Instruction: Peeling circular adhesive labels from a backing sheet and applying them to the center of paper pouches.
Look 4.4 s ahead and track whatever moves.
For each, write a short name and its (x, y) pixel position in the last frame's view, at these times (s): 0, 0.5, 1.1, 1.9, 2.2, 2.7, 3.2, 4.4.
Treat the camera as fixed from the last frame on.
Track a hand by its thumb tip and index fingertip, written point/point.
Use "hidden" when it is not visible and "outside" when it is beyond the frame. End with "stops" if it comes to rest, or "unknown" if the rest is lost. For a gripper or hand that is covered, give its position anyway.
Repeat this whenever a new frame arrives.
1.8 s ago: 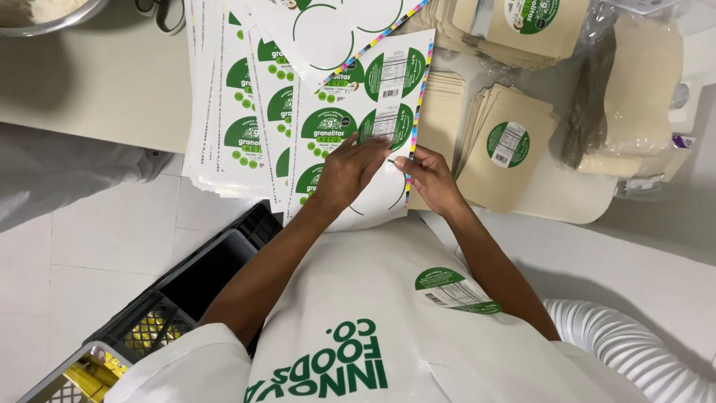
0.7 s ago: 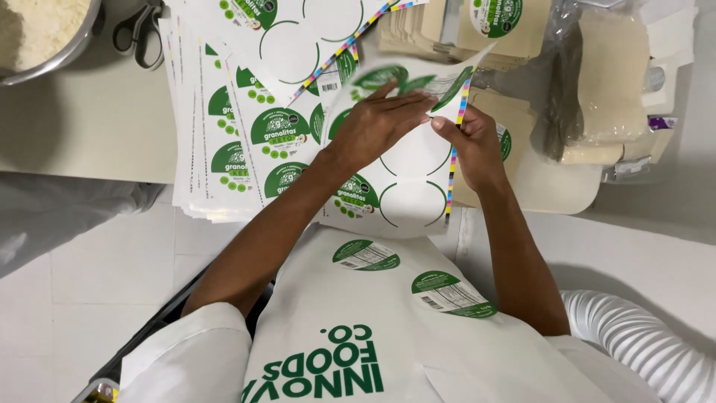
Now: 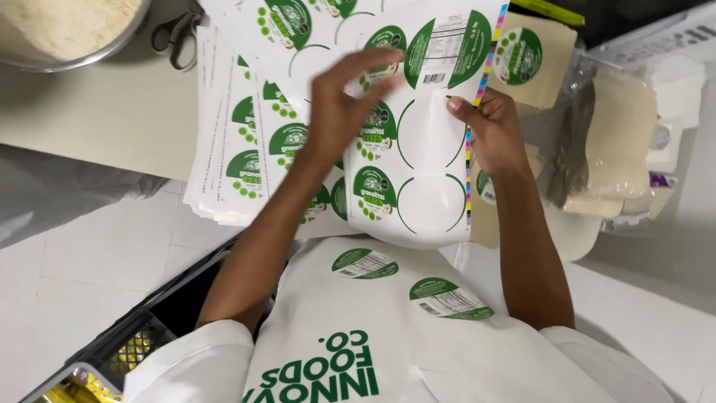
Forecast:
white label backing sheet: (414, 125) (394, 99) (358, 42) (327, 28) stops
round green nutrition label: (365, 264) (365, 264) (365, 264) (365, 264) (365, 264) (365, 264) (365, 264) (409, 185)
round green nutrition label: (446, 50) (384, 19) (228, 99) (439, 156) (438, 181) (422, 173) (423, 169) (509, 174)
left hand: (401, 83)/(398, 56) (342, 24)/(346, 15) (199, 124)/(195, 122) (413, 197)/(412, 160) (408, 182)/(399, 166) (410, 159)/(407, 157) (398, 143)/(407, 132) (405, 163)/(400, 164)
right hand: (446, 101)/(442, 83) (431, 77)/(427, 76) (390, 76)/(396, 87) (464, 153)/(459, 160) (457, 171)/(448, 182) (438, 160)/(440, 176) (397, 194)/(395, 173) (442, 170)/(441, 189)

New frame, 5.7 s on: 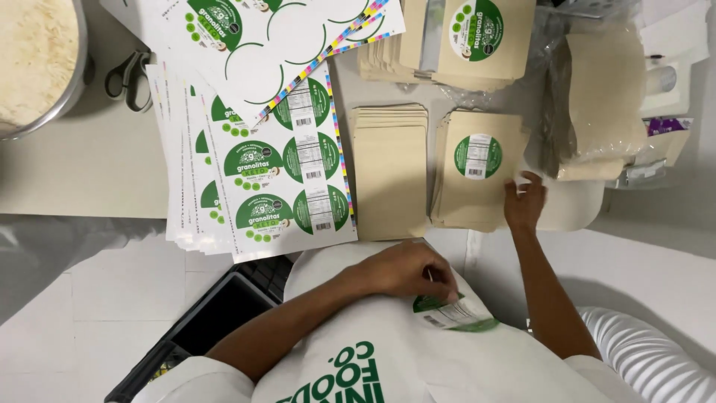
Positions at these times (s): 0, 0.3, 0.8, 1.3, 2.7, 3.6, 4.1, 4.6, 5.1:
white label backing sheet: (282, 162) (282, 162) (282, 162) (282, 162) (288, 174) (313, 186) (332, 175) (344, 176) (358, 188)
round green nutrition label: (453, 310) (416, 201) (392, 170) (390, 167) (482, 156) stops
round green nutrition label: (320, 209) (320, 209) (320, 209) (320, 209) (335, 194) (443, 301) stops
round green nutrition label: (310, 157) (310, 157) (310, 157) (310, 157) (328, 150) (358, 154) (356, 155) (339, 275) (340, 264)
round green nutrition label: (302, 104) (302, 104) (302, 104) (302, 104) (294, 123) (328, 129) (347, 110) (370, 120) (394, 125)
left hand: (456, 297)/(454, 295) (399, 184)/(396, 176) (377, 155)/(373, 157) (366, 141)/(370, 129) (333, 224)/(333, 212) (362, 214)/(359, 193) (319, 180)/(322, 172) (312, 315)/(316, 294) (382, 165)/(389, 149)
right hand: (509, 181)/(523, 173) (468, 165)/(438, 184) (407, 151)/(412, 165) (377, 186)/(372, 167) (331, 224)/(327, 215) (360, 206)/(353, 192) (373, 200)/(369, 191) (384, 150)/(393, 145) (394, 166)/(389, 157)

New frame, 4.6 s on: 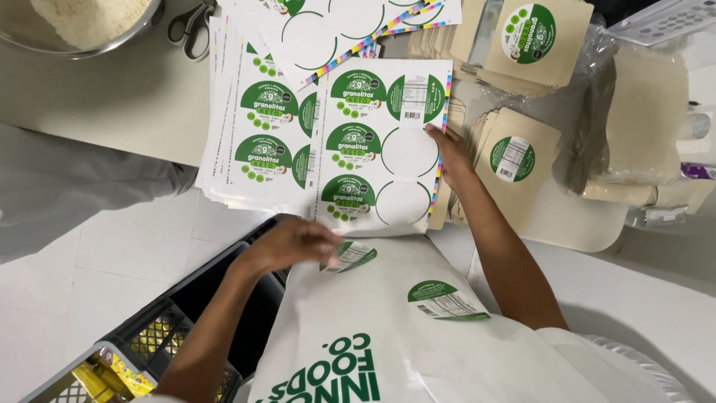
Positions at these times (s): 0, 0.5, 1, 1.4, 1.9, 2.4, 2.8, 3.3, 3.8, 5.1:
white label backing sheet: (380, 149) (404, 146) (389, 126) (355, 7) (343, 9) stops
round green nutrition label: (349, 256) (351, 247) (351, 247) (351, 247) (351, 247) (351, 247) (351, 247) (351, 247) (356, 239) (422, 157)
round green nutrition label: (415, 98) (448, 93) (418, 42) (235, 51) (396, 135) (421, 164) (419, 156) (424, 159) (513, 157) (513, 157)
tan paper pouch: (424, 157) (424, 157) (424, 157) (424, 157) (424, 157) (424, 157) (424, 157) (428, 164) (509, 169) (509, 169)
left hand: (337, 262)/(343, 245) (434, 124)/(442, 111) (378, 73)/(387, 69) (193, 78)/(199, 69) (402, 170)/(401, 131) (410, 144)/(403, 143) (403, 142)/(402, 135) (413, 126)/(418, 116) (356, 203)/(358, 198) (401, 126)/(413, 115)
right hand: (426, 126)/(433, 127) (445, 127)/(440, 120) (429, 105)/(433, 121) (419, 31)/(422, 36) (418, 109)/(413, 127) (443, 143)/(442, 156) (437, 134)/(450, 145) (440, 181)/(469, 157) (532, 180)/(551, 172) (410, 190)/(408, 169)

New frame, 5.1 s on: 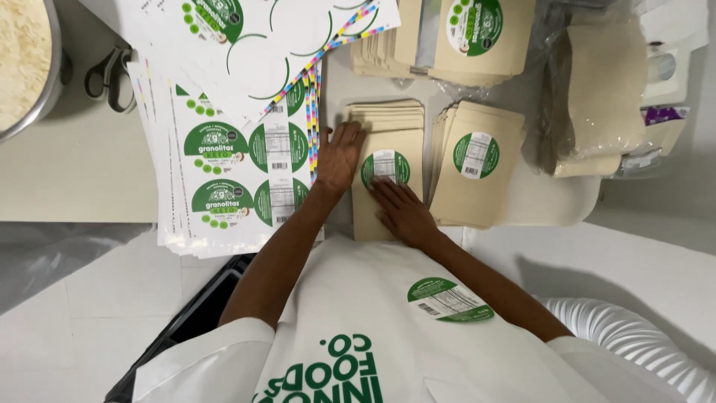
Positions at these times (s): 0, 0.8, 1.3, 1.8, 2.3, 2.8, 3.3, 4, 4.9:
white label backing sheet: (247, 149) (247, 149) (247, 149) (247, 149) (247, 149) (247, 149) (256, 151) (269, 158) (302, 185)
round green nutrition label: (450, 300) (423, 223) (388, 171) (386, 169) (427, 160) (456, 165) stops
round green nutrition label: (385, 170) (478, 161) (478, 161) (478, 161) (478, 161) hidden hidden hidden hidden
round green nutrition label: (281, 201) (281, 201) (281, 201) (281, 201) (281, 201) (281, 201) (289, 198) (307, 200) (421, 308)
round green nutrition label: (279, 147) (279, 147) (279, 147) (279, 147) (279, 147) (279, 147) (282, 144) (297, 148) (330, 173)
round green nutrition label: (285, 100) (285, 100) (285, 100) (285, 100) (285, 100) (285, 100) (280, 103) (288, 104) (327, 127)
tan paper pouch: hidden (387, 180) (387, 180) (387, 180) (429, 173) (462, 179) stops
left hand: (355, 147)/(364, 134) (396, 209)/(400, 205) (373, 162)/(367, 162) (356, 146)/(360, 128) (337, 161)/(328, 141) (309, 228)/(297, 210) (307, 233)/(295, 210) (283, 216)/(290, 212) (333, 213)/(334, 197)
right hand: (376, 212)/(370, 190) (470, 171)/(457, 178) (403, 156)/(409, 169) (368, 192)/(361, 174) (458, 183)/(464, 176) (384, 186)/(381, 180) (305, 225)/(301, 214) (316, 211)/(328, 215) (333, 211)/(328, 191)

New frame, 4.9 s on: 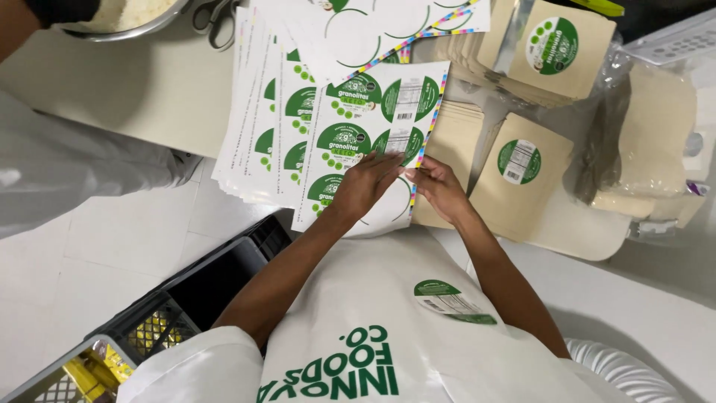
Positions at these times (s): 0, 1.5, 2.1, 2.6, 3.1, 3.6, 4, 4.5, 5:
white label backing sheet: (373, 148) (393, 141) (433, 127) (424, 96) (415, 49) (371, 21) stops
round green nutrition label: (398, 144) (365, 251) stops
round green nutrition label: (409, 100) (432, 94) (477, 77) (445, 28) outside (364, 51) (448, 167) (445, 157) (449, 151)
left hand: (406, 172)/(408, 159) (380, 225)/(367, 193) (464, 111)/(472, 101) (450, 81)/(455, 52) outside (362, 88)/(362, 71) (434, 150)/(425, 153) (432, 146)/(432, 141) (425, 131)/(434, 116)
right hand: (403, 172)/(400, 154) (438, 120)/(440, 120) (473, 111)/(463, 114) (452, 71)/(446, 71) (480, 34)/(494, 53) (454, 40)/(427, 69) (471, 148)/(461, 165) (460, 143)/(461, 151) (422, 186)/(421, 161)

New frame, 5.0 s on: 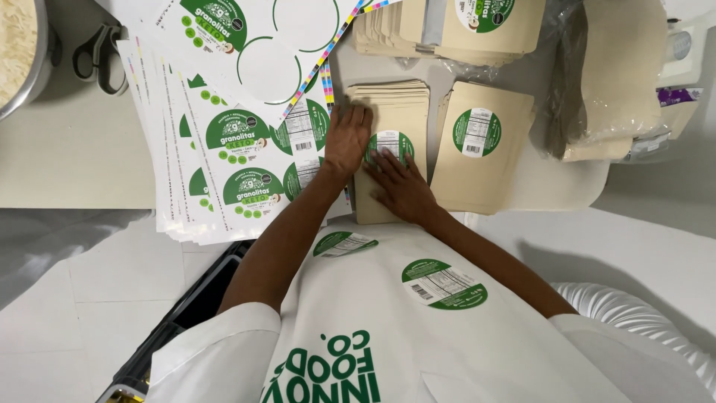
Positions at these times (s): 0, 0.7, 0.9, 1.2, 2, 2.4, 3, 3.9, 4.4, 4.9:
round green nutrition label: (444, 284) (444, 284) (444, 284) (444, 284) (444, 284) (444, 284) (444, 284) (388, 154) (388, 154) (396, 159)
round green nutrition label: (345, 244) (345, 244) (344, 257) (383, 171) (375, 152) (386, 152) (480, 139) (483, 144) stops
round green nutrition label: (388, 151) (469, 135) (483, 137) (483, 137) (483, 137) (483, 137) hidden hidden hidden hidden
tan paper pouch: (390, 165) (468, 150) (481, 151) (481, 151) (481, 151) (481, 151) hidden hidden hidden hidden
tan paper pouch: hidden (391, 166) (391, 166) (391, 166) (391, 166) (391, 166) (479, 152) stops
left hand: (363, 129)/(368, 111) (344, 221)/(332, 226) (333, 248)/(335, 244) (368, 155)/(362, 154) (374, 132)/(367, 108) (358, 120)/(364, 107) (445, 270)/(431, 273) (372, 138)/(370, 141) (363, 122)/(372, 108) (376, 125)/(377, 116)
right hand: (371, 191)/(365, 164) (493, 153)/(501, 156) (509, 146)/(531, 147) (421, 147)/(405, 165) (377, 156)/(378, 137) (392, 191)/(398, 163) (509, 152)/(515, 154) (400, 134)/(407, 141) (391, 194)/(380, 173) (422, 168)/(434, 157)

